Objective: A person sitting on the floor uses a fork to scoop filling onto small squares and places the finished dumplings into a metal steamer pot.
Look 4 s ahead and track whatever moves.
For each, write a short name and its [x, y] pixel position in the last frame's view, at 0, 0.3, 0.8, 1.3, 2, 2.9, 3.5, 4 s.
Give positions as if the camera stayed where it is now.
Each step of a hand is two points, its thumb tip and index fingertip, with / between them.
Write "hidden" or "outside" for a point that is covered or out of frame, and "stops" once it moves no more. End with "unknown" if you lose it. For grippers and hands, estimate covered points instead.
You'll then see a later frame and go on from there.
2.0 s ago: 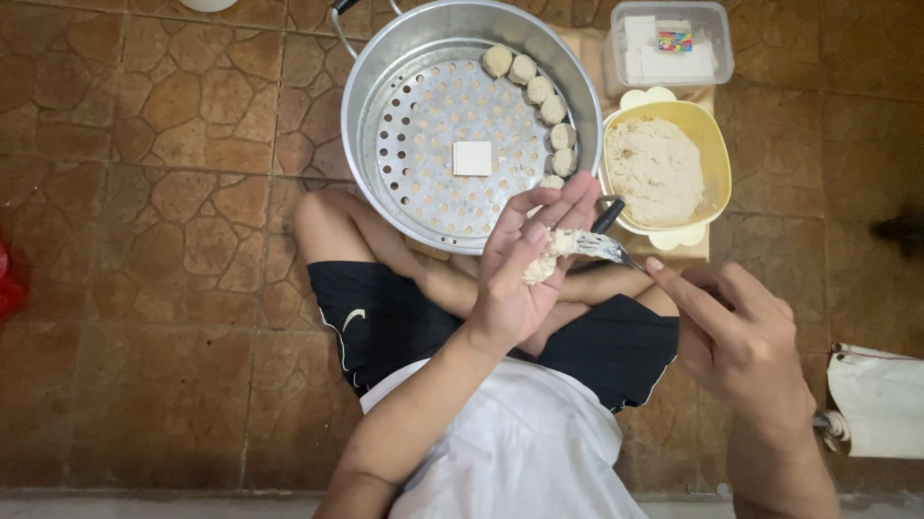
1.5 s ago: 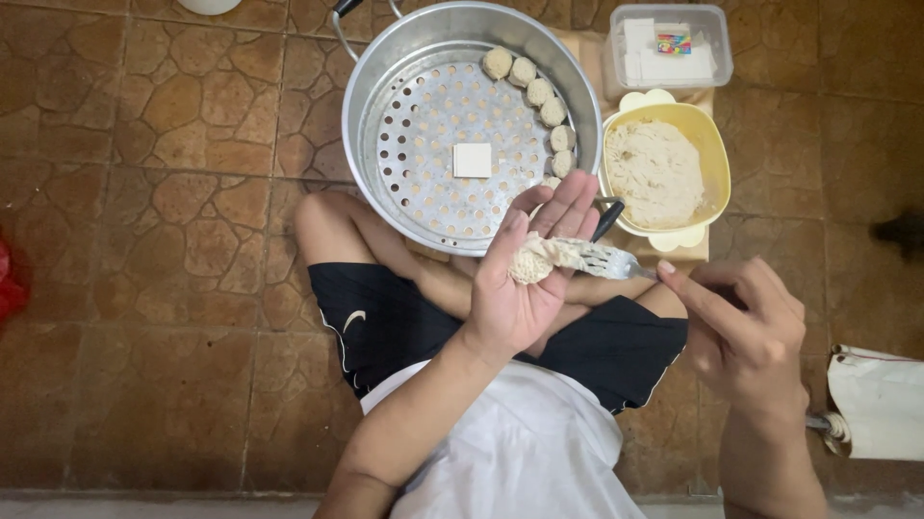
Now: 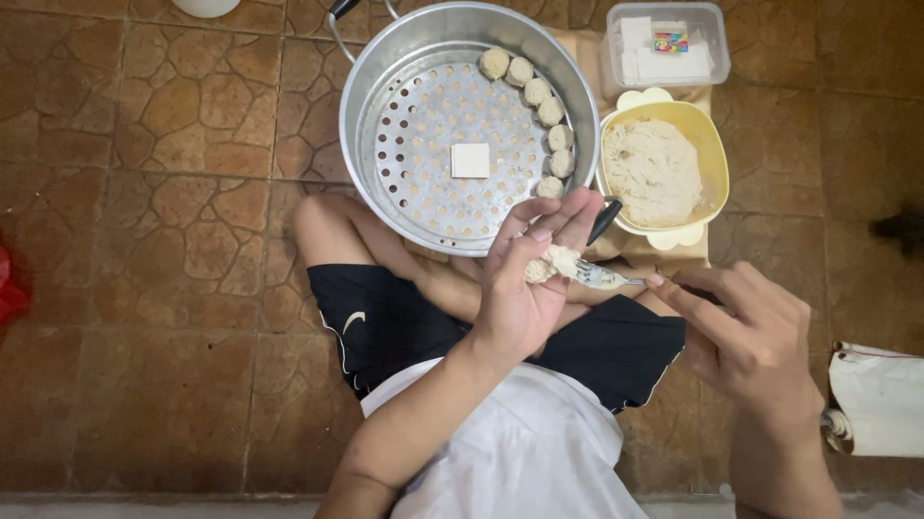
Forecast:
metal fork: [630, 281] [644, 267] [638, 264] [627, 267] [638, 283] [625, 289] [628, 267] [638, 288]
left hand: [545, 240]/[551, 207] [525, 228]/[574, 213] [531, 219]/[556, 212] [553, 241]/[560, 210] [544, 229]/[551, 205] [526, 217]/[550, 199] [542, 222]/[552, 203] [527, 213]/[553, 202]
right hand: [690, 295]/[659, 279] [708, 292]/[680, 269] [699, 291]/[673, 272] [687, 311]/[657, 283] [694, 304]/[668, 285] [657, 317]/[653, 286] [690, 301]/[675, 281] [683, 307]/[667, 292]

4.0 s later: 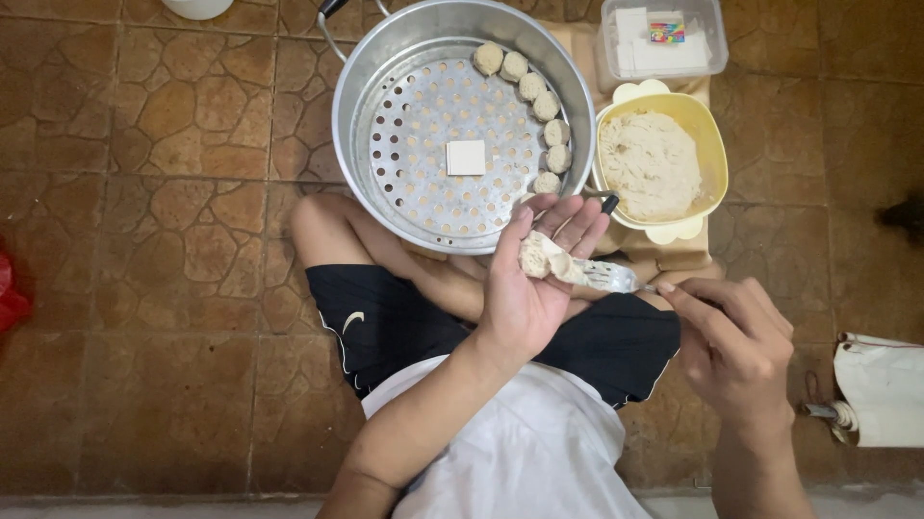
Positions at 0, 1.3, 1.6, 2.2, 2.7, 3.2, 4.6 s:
metal fork: [637, 284] [651, 258] [627, 265] [632, 274] [711, 239] [669, 190] [724, 255]
dumpling with square wrapper: [537, 257] [560, 267] [551, 263] [532, 262] [530, 253] [523, 252] [533, 244]
left hand: [523, 210]/[549, 198] [564, 223]/[606, 216] [549, 215]/[589, 197] [524, 214]/[552, 193] [499, 200]/[549, 201] [508, 213]/[534, 207] [528, 219]/[541, 199]
right hand: [683, 303]/[666, 288] [703, 281]/[685, 260] [674, 300]/[649, 277] [675, 303]/[656, 279] [736, 265]/[737, 244] [692, 191]/[711, 203] [731, 284]/[725, 259]

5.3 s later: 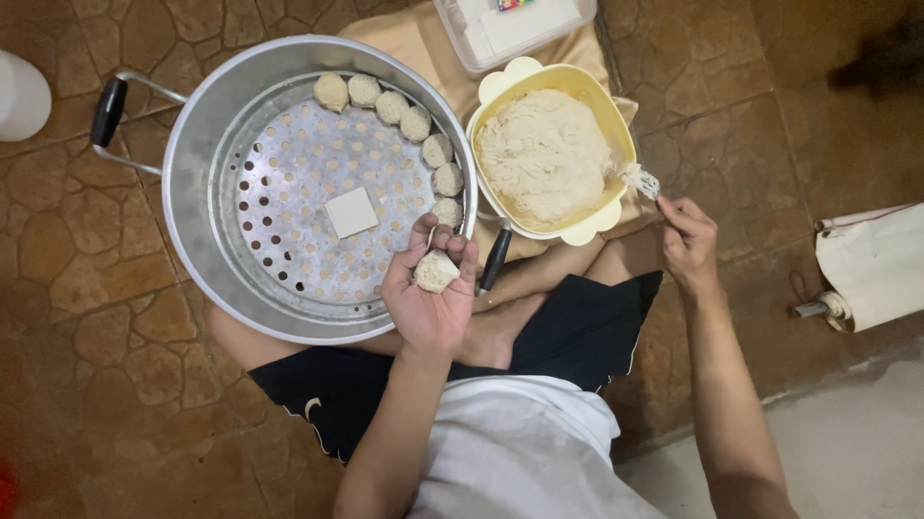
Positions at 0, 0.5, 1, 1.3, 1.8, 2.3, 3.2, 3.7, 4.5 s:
metal fork: [655, 195] [676, 207] [675, 176] [664, 165] [616, 175] [627, 190] [603, 163] [636, 153] [567, 197]
right hand: [665, 221]/[657, 198] [695, 237]/[679, 212] [722, 201]/[710, 209] [710, 179]/[711, 180] [647, 178]/[667, 184] [672, 189]/[688, 217] [625, 169]/[644, 180] [679, 167]/[701, 183] [587, 188]/[629, 200]

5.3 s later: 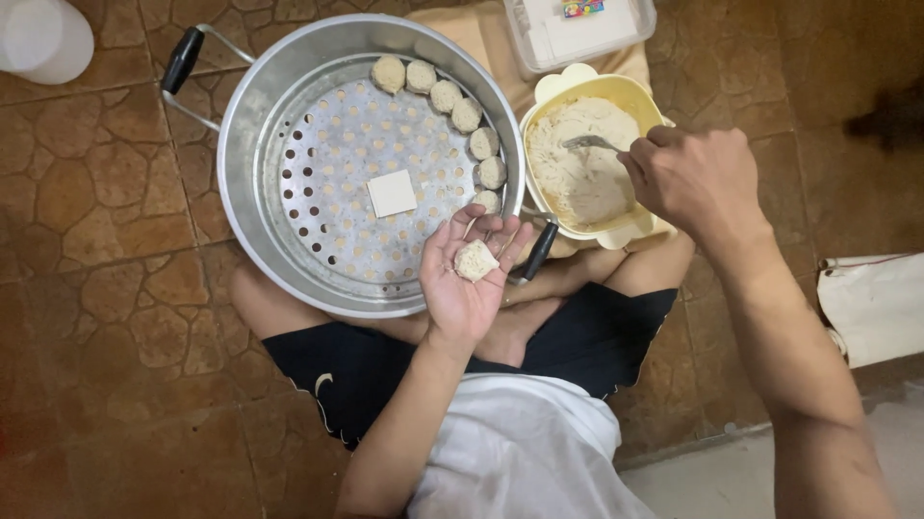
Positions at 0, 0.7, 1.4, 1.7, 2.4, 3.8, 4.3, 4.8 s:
metal fork: [612, 147] [603, 164] [582, 251] [559, 272] [534, 288] [566, 314] [568, 312] [575, 318]
dumpling with square wrapper: [475, 261] [473, 258] [482, 268] [476, 284] [454, 313] [464, 334] stops
left hand: [447, 225]/[475, 208] [456, 221]/[480, 195] [469, 229]/[490, 199] [463, 246]/[480, 212] [438, 279]/[443, 243] [465, 309]/[454, 273] [480, 317]/[469, 277] [431, 302]/[459, 279]
right hand: [632, 146]/[659, 157] [635, 167]/[639, 162] [620, 248]/[630, 257] [604, 262]/[616, 271] [608, 317]/[559, 291] [623, 341]/[583, 316] [622, 344]/[585, 313] [622, 346]/[588, 322]

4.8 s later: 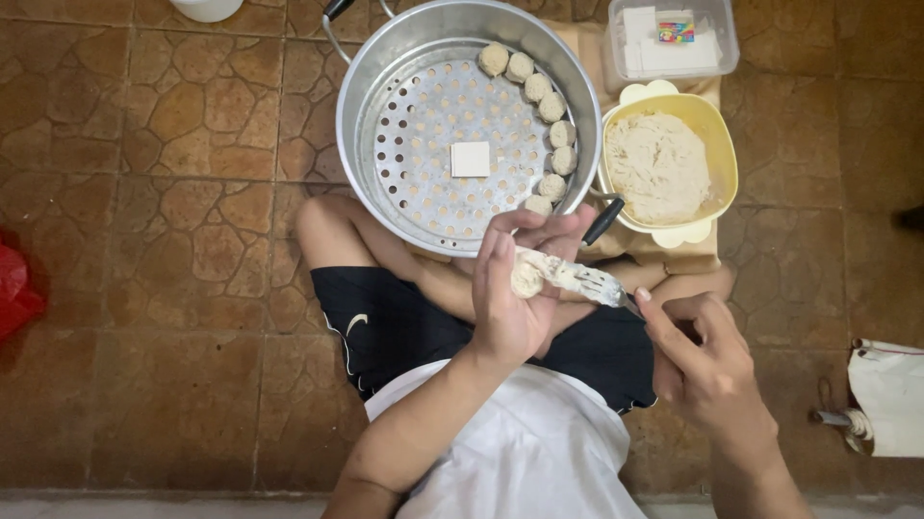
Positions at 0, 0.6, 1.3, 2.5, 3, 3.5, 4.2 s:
metal fork: [622, 297] [609, 290] [604, 281] [626, 286] [616, 282] [607, 282] [598, 293]
dumpling with square wrapper: [525, 274] [546, 280] [544, 276] [544, 279] [542, 276] stops
left hand: [506, 237]/[536, 220] [539, 245]/[561, 222] [528, 230]/[563, 217] [543, 246]/[554, 217] [501, 232]/[554, 223] [564, 279]/[570, 229] [522, 236]/[538, 221]
right hand: [662, 335]/[637, 297] [652, 342]/[623, 292] [653, 336]/[623, 290] [674, 336]/[648, 291] [643, 341]/[630, 301] [638, 345]/[621, 298] [626, 365]/[605, 310]

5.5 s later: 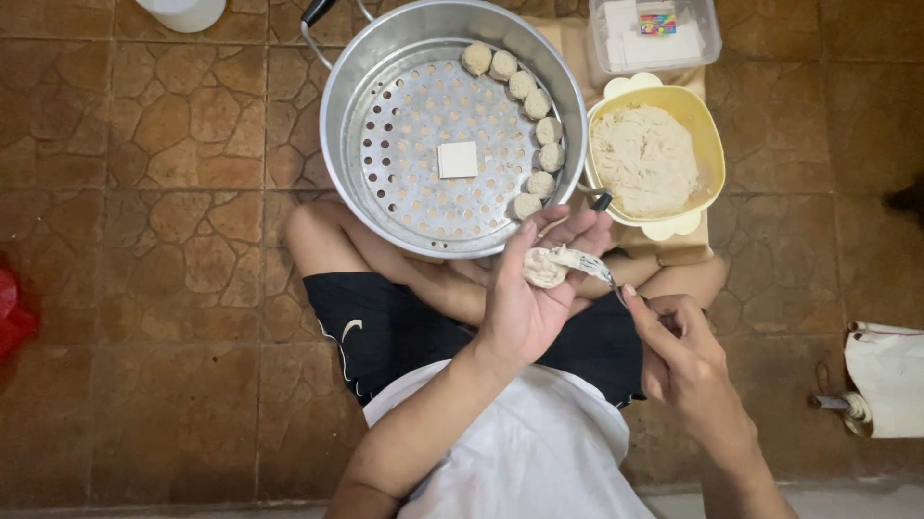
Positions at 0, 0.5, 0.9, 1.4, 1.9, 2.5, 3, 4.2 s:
metal fork: [611, 280] [628, 284] [622, 282] [628, 293] [628, 302] [636, 314] [627, 305] [624, 299]
left hand: [528, 224]/[560, 209] [527, 227]/[560, 202] [556, 261]/[571, 233] [522, 237]/[567, 234] [531, 250]/[544, 225] [541, 262]/[541, 236] [510, 240]/[554, 230] [511, 228]/[550, 216]
right hand: [648, 347]/[622, 294] [676, 351]/[647, 296] [666, 355]/[640, 298] [675, 356]/[649, 304] [677, 352]/[651, 316] [687, 349]/[666, 329] [671, 358]/[651, 318] [678, 346]/[648, 308]

